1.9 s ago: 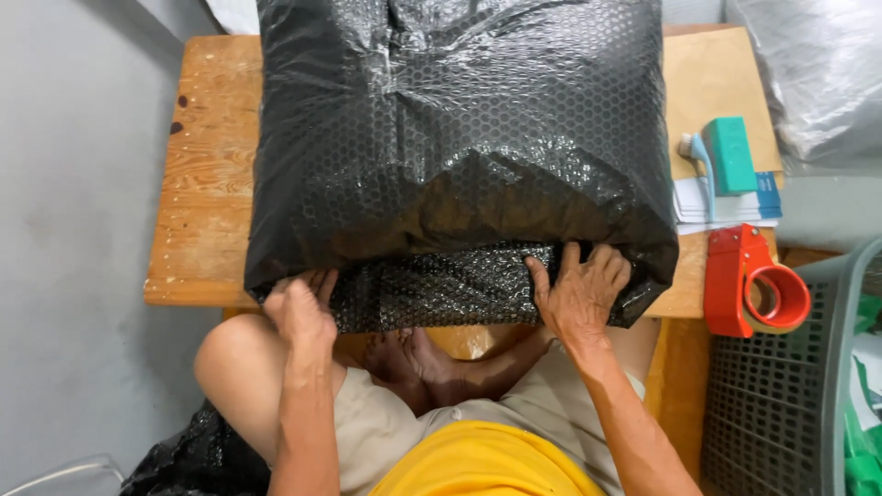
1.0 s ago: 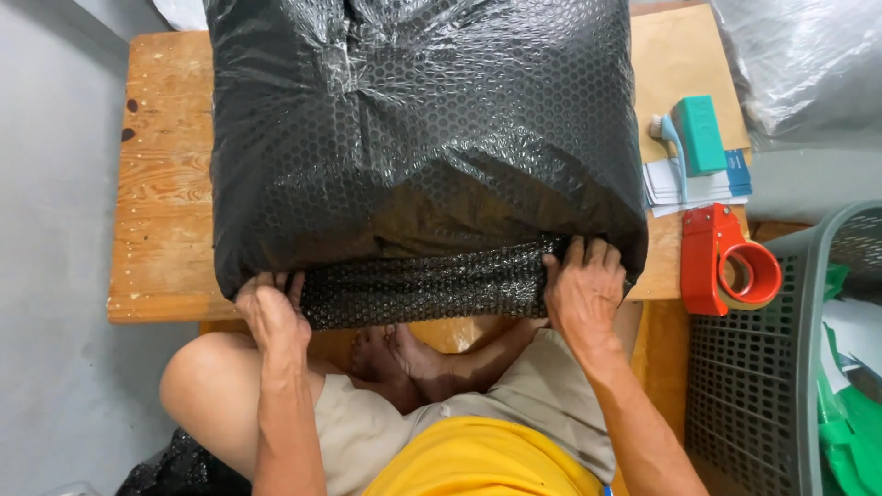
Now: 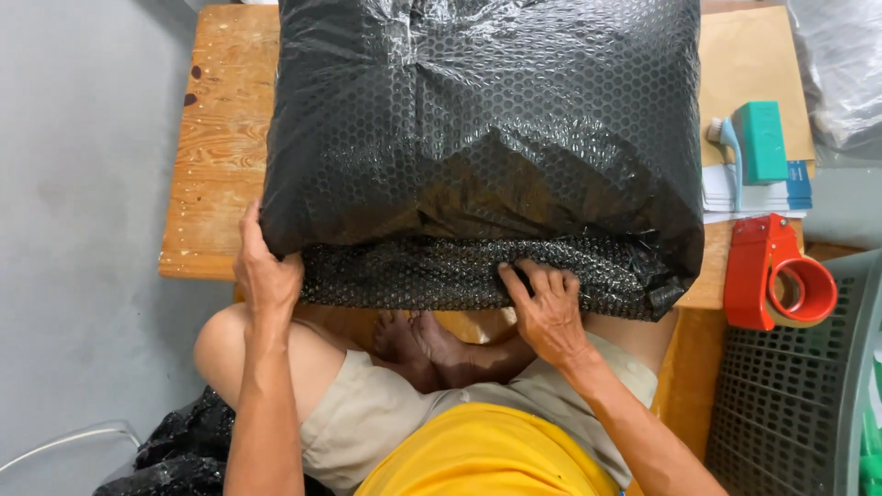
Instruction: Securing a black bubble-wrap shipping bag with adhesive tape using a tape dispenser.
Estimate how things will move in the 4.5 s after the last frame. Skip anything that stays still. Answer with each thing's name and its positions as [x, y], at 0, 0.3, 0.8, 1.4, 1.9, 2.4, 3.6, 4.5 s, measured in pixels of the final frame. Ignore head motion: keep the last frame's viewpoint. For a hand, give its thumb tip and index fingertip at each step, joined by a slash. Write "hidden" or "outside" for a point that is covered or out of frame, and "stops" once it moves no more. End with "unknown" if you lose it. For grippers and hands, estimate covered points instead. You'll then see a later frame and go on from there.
black bubble-wrap package: [485, 131] [495, 129] [492, 131] [483, 110] [481, 111] [490, 119] stops
left hand: [295, 237]/[259, 195] [298, 238]/[291, 226] [350, 275]/[305, 244] [438, 235]/[444, 227] [398, 224]/[413, 158] [450, 240]/[452, 233] [460, 236]/[471, 217] [346, 228]/[338, 216]
right hand: [510, 287]/[500, 265] [526, 299]/[512, 289] [557, 275]/[542, 269] [559, 220]/[557, 225] [537, 252]/[530, 243] [461, 301]/[463, 292] [480, 231]/[489, 207] [470, 244]/[490, 203]

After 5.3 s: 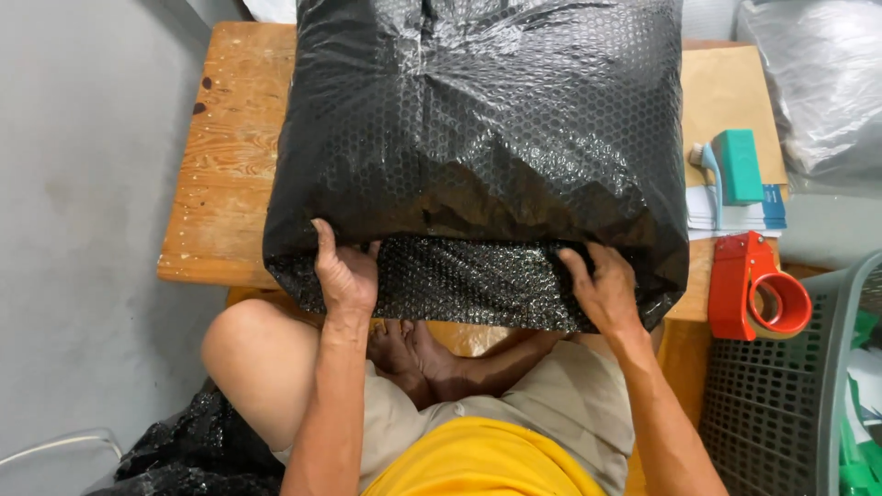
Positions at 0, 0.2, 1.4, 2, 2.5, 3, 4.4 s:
black bubble-wrap package: [482, 134] [484, 133] [472, 143] [500, 138] stops
red tape dispenser: [754, 288] [754, 288] [754, 288] [737, 363] [594, 405] [556, 406] [557, 380]
left hand: [313, 214]/[332, 197] [315, 210]/[333, 198] [319, 209]/[315, 224] [551, 326]/[556, 309] [567, 344]/[578, 338] [532, 348]/[529, 330] [591, 412]/[612, 389]
right hand: [562, 253]/[577, 255] [577, 247]/[576, 258] [718, 280]/[737, 271] [743, 374]/[734, 370] [603, 421]/[591, 402] [564, 416]/[557, 412] [567, 417]/[566, 423]

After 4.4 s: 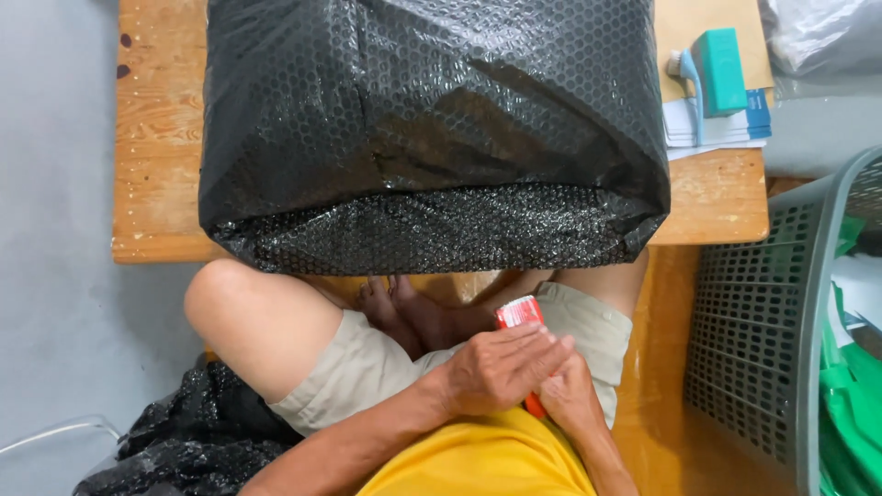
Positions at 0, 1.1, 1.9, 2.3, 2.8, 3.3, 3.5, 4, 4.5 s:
black bubble-wrap package: [430, 76] [430, 76] [430, 76] [430, 76] [430, 76] [430, 76] [446, 61] [430, 62] [431, 59]
red tape dispenser: [524, 331] [593, 329] [750, 200] [744, 216] stops
strip of clear tape: hidden hidden [572, 272] [539, 276] [489, 313] [604, 240] [576, 244] [482, 260] [480, 250]
left hand: [549, 365]/[567, 342] [626, 346]/[615, 337] [486, 257]/[520, 225] [456, 273]/[490, 236] [482, 328]/[440, 268] [330, 274]/[302, 242] [243, 247]/[199, 253] [343, 258]/[307, 252] [403, 254]/[409, 252]
right hand: [534, 367]/[534, 373] [598, 371]/[608, 367] [706, 213]/[765, 205] [579, 289]/[550, 270] [521, 325]/[520, 313] [577, 289]/[624, 267] [554, 280]/[605, 269] [482, 279]/[497, 267] [491, 263]/[493, 253]

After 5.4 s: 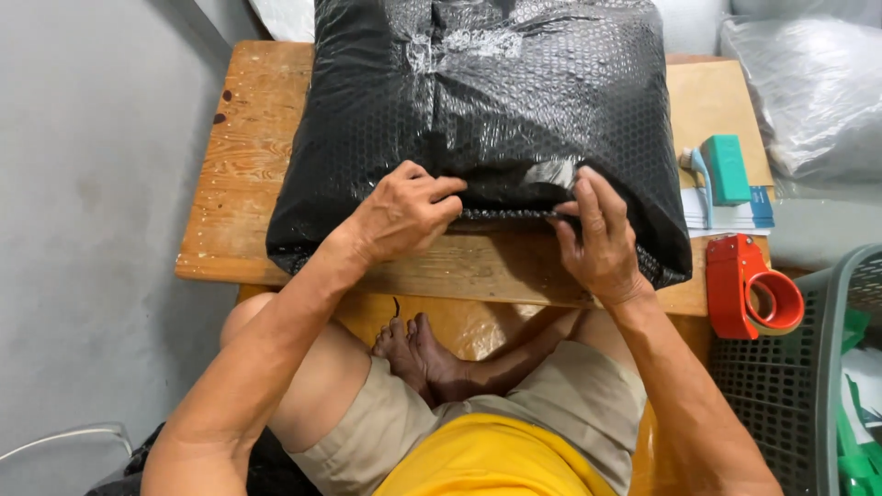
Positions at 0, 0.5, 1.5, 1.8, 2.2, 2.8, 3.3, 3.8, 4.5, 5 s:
black bubble-wrap package: [482, 121] [485, 127] [483, 129] [485, 128] [485, 127] [481, 117] [481, 117] [482, 112] [485, 110] [479, 99]
strip of clear tape: [553, 174] [513, 241] [508, 280] [503, 278] [520, 265] [526, 175] [522, 171] [523, 163] [544, 169] [646, 165]
left hand: [453, 206]/[448, 209] [479, 212]/[480, 197] [512, 210]/[533, 195] [515, 220]/[539, 191] [520, 222]/[519, 181] [495, 241]/[497, 200] [437, 206]/[423, 201] [422, 202]/[417, 201] [421, 194]/[419, 186] [417, 190]/[417, 181]
right hand: [554, 219]/[578, 181] [515, 261]/[527, 242] [507, 291]/[519, 272] [510, 287]/[524, 268] [515, 276]/[537, 251] [521, 198]/[552, 160] [516, 194]/[541, 154] [514, 186]/[541, 144] [537, 206]/[565, 164] [627, 200]/[672, 150]

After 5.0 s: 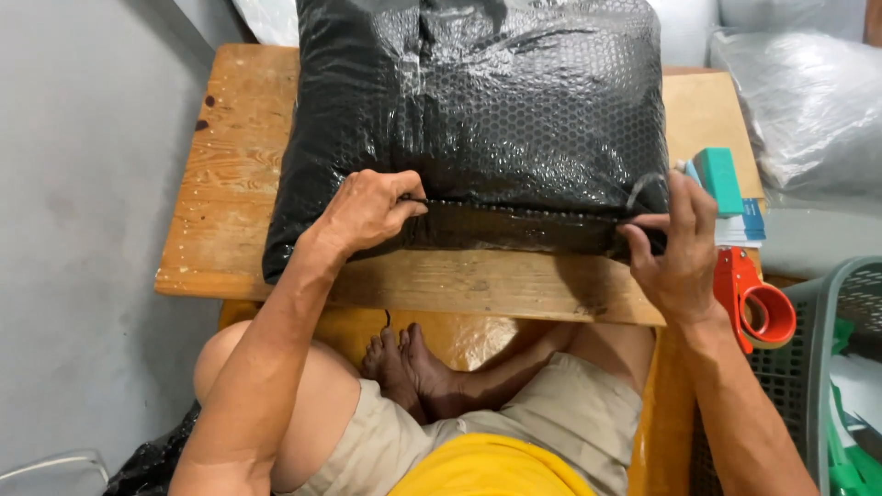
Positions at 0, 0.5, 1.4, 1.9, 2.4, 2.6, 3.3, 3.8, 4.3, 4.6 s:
black bubble-wrap package: [475, 117] [475, 117] [477, 122] [467, 128] [467, 127] [466, 128] [463, 135] stops
strip of clear tape: [648, 189] [656, 176] [669, 171] [588, 191] [509, 210] [516, 244] [499, 252] [478, 262] [492, 224] [490, 228]
left hand: [417, 211]/[417, 202] [426, 212]/[441, 209] [482, 205]/[492, 204] [487, 200]/[492, 200] [483, 192]/[488, 199] [481, 190]/[487, 198] [486, 221]/[493, 226] [485, 211]/[488, 194] [487, 201]/[501, 176] [488, 198]/[500, 173]
right hand: [629, 222]/[673, 175] [628, 218]/[682, 159] [631, 219]/[696, 152] [525, 223]/[519, 215] [546, 224]/[534, 197] [526, 239]/[540, 224] [509, 253]/[519, 251] [493, 275]/[504, 267] [512, 226]/[513, 215] [509, 229]/[508, 208]

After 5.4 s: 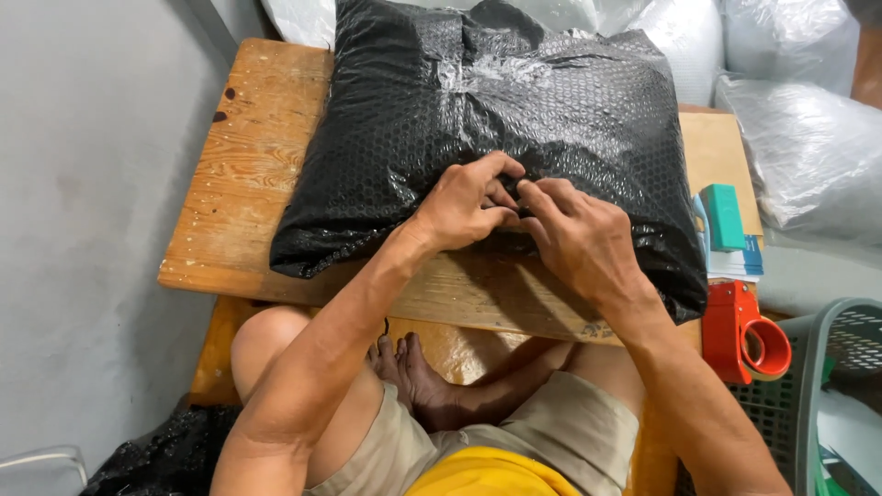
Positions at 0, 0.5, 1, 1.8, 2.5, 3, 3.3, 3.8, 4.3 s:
strip of clear tape: [513, 229] [522, 224] [518, 215] [515, 214] [522, 189] [521, 185] [517, 196] stops
left hand: [508, 216]/[524, 174] [511, 220]/[522, 180] [512, 220]/[521, 167] [498, 212]/[508, 165] [509, 198]/[498, 164] [511, 190]/[505, 156] [511, 182]/[503, 163] [502, 169]/[500, 166] [519, 182]/[500, 166]
right hand: [525, 213]/[517, 181] [523, 229]/[573, 152] [534, 205]/[565, 161] [520, 209]/[547, 174] [519, 195]/[574, 160] [519, 192]/[570, 157] [524, 173]/[570, 158] [502, 183]/[564, 156] [529, 183]/[565, 162]

